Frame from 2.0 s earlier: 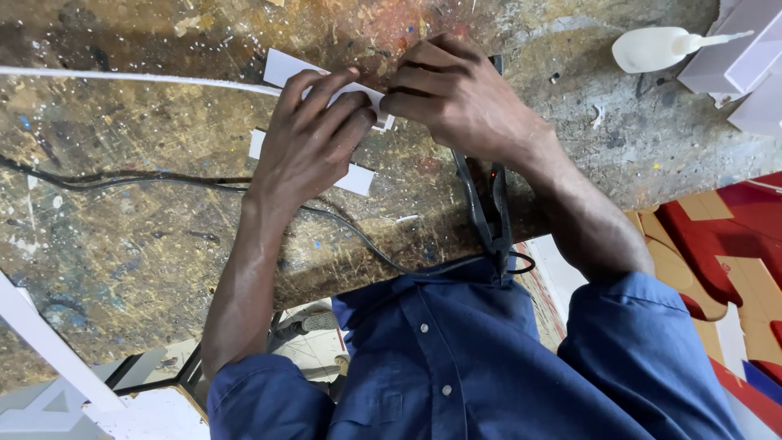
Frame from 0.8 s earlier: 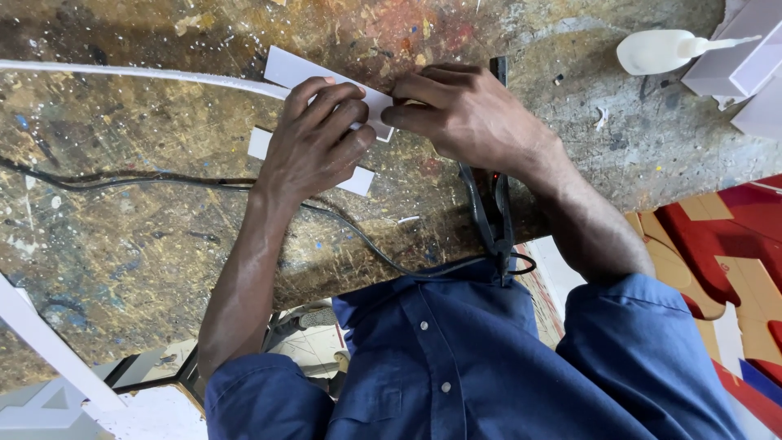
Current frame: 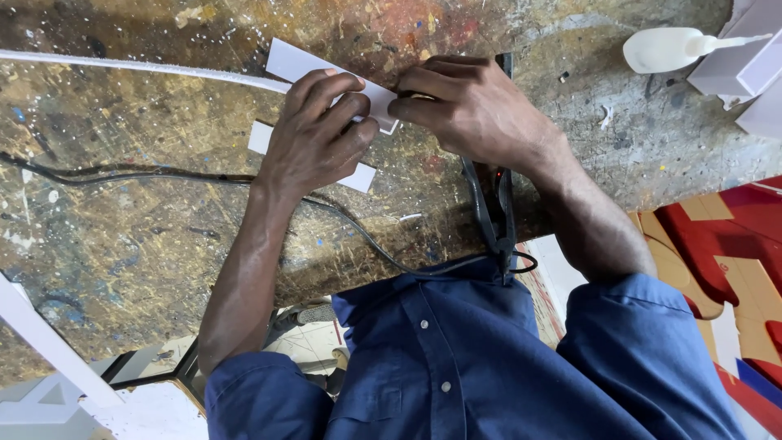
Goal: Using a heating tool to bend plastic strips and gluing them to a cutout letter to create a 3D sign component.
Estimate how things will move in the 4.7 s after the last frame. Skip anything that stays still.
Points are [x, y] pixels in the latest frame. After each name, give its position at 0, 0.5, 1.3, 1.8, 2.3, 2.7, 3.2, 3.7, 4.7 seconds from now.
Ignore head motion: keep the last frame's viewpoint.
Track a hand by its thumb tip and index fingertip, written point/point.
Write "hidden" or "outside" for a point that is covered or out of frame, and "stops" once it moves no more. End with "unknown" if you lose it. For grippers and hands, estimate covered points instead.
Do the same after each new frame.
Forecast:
long white plastic strip: [161, 67] [166, 68] [169, 67] [167, 66] [156, 68] [136, 67] [122, 63] [130, 48] [144, 44]
small white glue bottle: [665, 49] [665, 49] [665, 49] [665, 49] [665, 49] [665, 49] [525, 44] [412, 55] [397, 40]
left hand: [369, 117]/[368, 123] [363, 119]/[369, 122] [376, 121]/[369, 126] [376, 120]/[367, 131] [366, 122]/[361, 133] [362, 129]/[369, 125] [364, 126]/[365, 125] [362, 136]/[367, 136] [365, 143]/[366, 142]
right hand: [404, 103]/[394, 108] [401, 104]/[395, 109] [405, 103]/[389, 104] [452, 77]/[407, 58] [528, 114]/[518, 112] [670, 101]/[741, 102] [499, 70]/outside [411, 69]/[393, 44] [381, 79]/[375, 41]

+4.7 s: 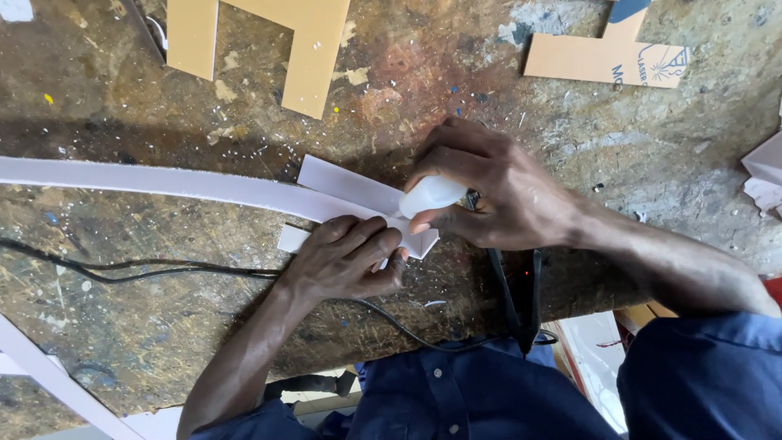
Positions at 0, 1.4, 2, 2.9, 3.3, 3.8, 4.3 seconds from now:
white letter H cutout: [354, 222] [353, 232] [357, 238] [360, 239] [357, 240] [354, 231] [355, 230]
long white plastic strip: [177, 182] [168, 210] [196, 222] [209, 225] [203, 224] [206, 212] [211, 211]
small white glue bottle: [434, 193] [592, 160] stops
left hand: [392, 252]/[395, 256] [400, 235]/[387, 248] [389, 224]/[391, 244] [393, 230]/[391, 252] [393, 228]/[392, 249] [390, 222]/[399, 243] [401, 225]/[395, 246]
right hand: [416, 229]/[410, 187] [556, 212]/[552, 216] [434, 224]/[437, 236] [434, 229]/[441, 234] [439, 215]/[442, 235] [430, 219]/[428, 226] [432, 222]/[433, 227]

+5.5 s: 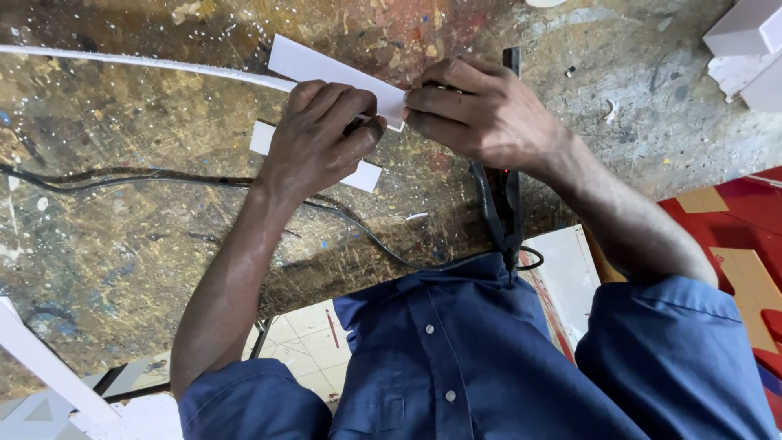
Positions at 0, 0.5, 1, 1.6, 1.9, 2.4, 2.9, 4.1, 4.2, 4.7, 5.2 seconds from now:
white letter H cutout: [328, 116] [328, 119] [328, 122] [341, 147] [344, 154] [346, 149] [344, 151] [347, 148] [347, 147] [333, 232] [330, 177]
long white plastic strip: [165, 65] [138, 69] [85, 83] [54, 134] [41, 169] [61, 146] [63, 146] [55, 128] [61, 130] outside outside
black corded flat-iron heating tool: [499, 189] [499, 189] [499, 189] [499, 189] [499, 189] [499, 189] [499, 189] [497, 185] [499, 182] [541, 205] [616, 224]
left hand: [367, 114]/[372, 127] [372, 116]/[371, 127] [327, 107]/[370, 103] [326, 156]/[330, 152] [323, 130]/[332, 118] [323, 134]/[337, 113] [326, 125]/[333, 112] [335, 129]/[338, 121] [330, 129]/[338, 119] [341, 301]/[319, 285] [329, 171]/[332, 138]
right hand: [414, 109]/[418, 114] [411, 114]/[412, 114] [402, 133]/[394, 132] [409, 124]/[402, 134] [411, 123]/[404, 133] [406, 127]/[399, 130] [405, 130]/[399, 129] [532, 201]/[461, 208] [527, 204]/[467, 210] [486, 222]/[526, 190] [467, 321]/[551, 270]

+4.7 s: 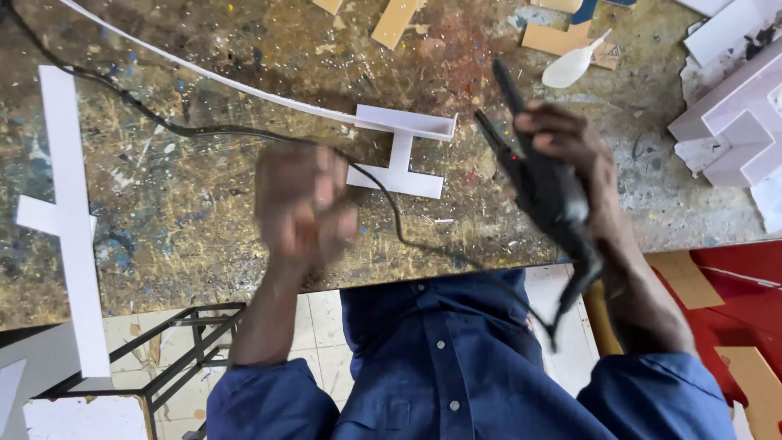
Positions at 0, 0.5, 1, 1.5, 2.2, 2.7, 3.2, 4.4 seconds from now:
white letter H cutout: [401, 152] [391, 156] [426, 145] [446, 135] [447, 122] [451, 122] [454, 122] [440, 119]
long white plastic strip: [214, 75] [187, 71] [221, 65] [258, 57] [269, 34] [272, 38] [276, 43] [244, 34]
black corded flat-iron heating tool: [545, 183] [579, 111] [611, 59] [563, 98] [534, 99] [519, 75] [523, 68] [508, 105]
left hand: [388, 218]/[382, 186] [392, 149]/[404, 118] [405, 131]/[421, 127] [422, 121]/[435, 127] [443, 130]/[445, 130] [440, 136]/[447, 127] [439, 139]/[445, 128] [444, 99]/[451, 99]
right hand: [504, 179]/[534, 140] [495, 148]/[545, 64] [552, 109]/outside [521, 136]/[549, 32] [499, 129]/[528, 51] [519, 74]/[513, 27] [531, 67]/[515, 20] [469, 130]/[494, 48]

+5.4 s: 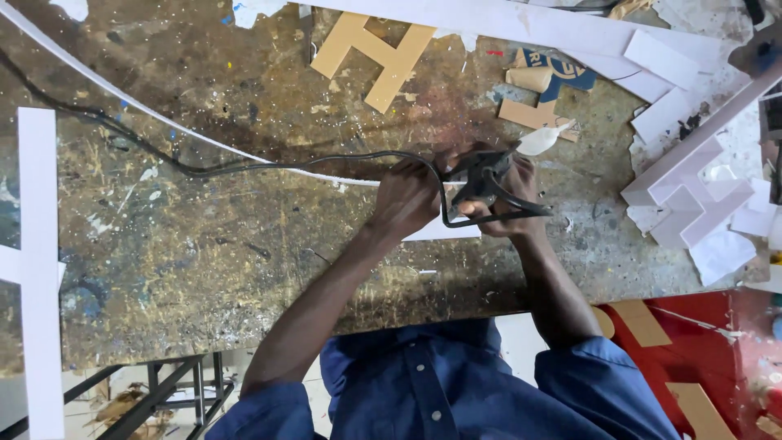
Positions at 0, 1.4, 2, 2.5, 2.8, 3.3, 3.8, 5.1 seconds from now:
long white plastic strip: [214, 142] [205, 120] [220, 94] [212, 114] [199, 131] [193, 136] [231, 142] [272, 157]
black corded flat-iron heating tool: [483, 177] [488, 171] [490, 175] [488, 182] [492, 184] [190, 203] [215, 199] [215, 199]
left hand: [437, 179]/[436, 183] [439, 190]/[462, 163] [435, 201]/[453, 178] [433, 194]/[447, 187] [437, 191]/[448, 179] [446, 192]/[462, 178] [443, 195]/[462, 176] [432, 200]/[454, 194]
right hand: [454, 208]/[476, 174] [461, 205]/[470, 197] [458, 210]/[466, 196] [455, 222]/[476, 196] [455, 225]/[477, 184] [181, 261]/[192, 202] [473, 171]/[468, 160] [474, 221]/[473, 212]

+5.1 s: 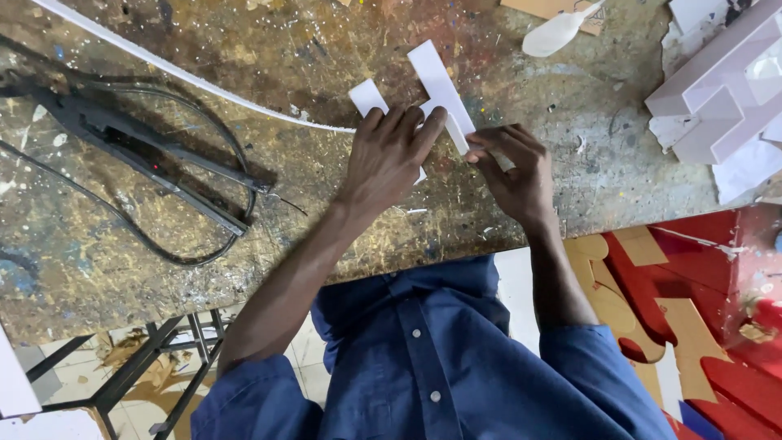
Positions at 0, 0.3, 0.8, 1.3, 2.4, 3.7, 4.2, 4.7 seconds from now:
white letter H cutout: [415, 116] [417, 109] [437, 116] [434, 131] [436, 132] [446, 123] [434, 133] [435, 135]
long white plastic strip: [189, 77] [195, 78] [207, 60] [209, 54] [209, 56] [175, 41] [135, 37] [149, 40]
black corded flat-iron heating tool: [122, 137] [122, 137] [122, 137] [122, 137] [122, 137] [122, 137] [96, 143] outside
left hand: [413, 126]/[440, 115] [412, 118]/[439, 109] [418, 114]/[448, 101] [404, 118]/[442, 103] [412, 116]/[444, 100] [433, 126]/[442, 107] [422, 113]/[439, 103] [420, 115]/[438, 107]
right hand: [464, 150]/[464, 138] [464, 151]/[462, 140] [503, 131]/[490, 120] [501, 125]/[494, 114] [497, 126]/[491, 120] [366, 147]/[357, 125] [108, 172]/[54, 105] [604, 59]/[654, 8]

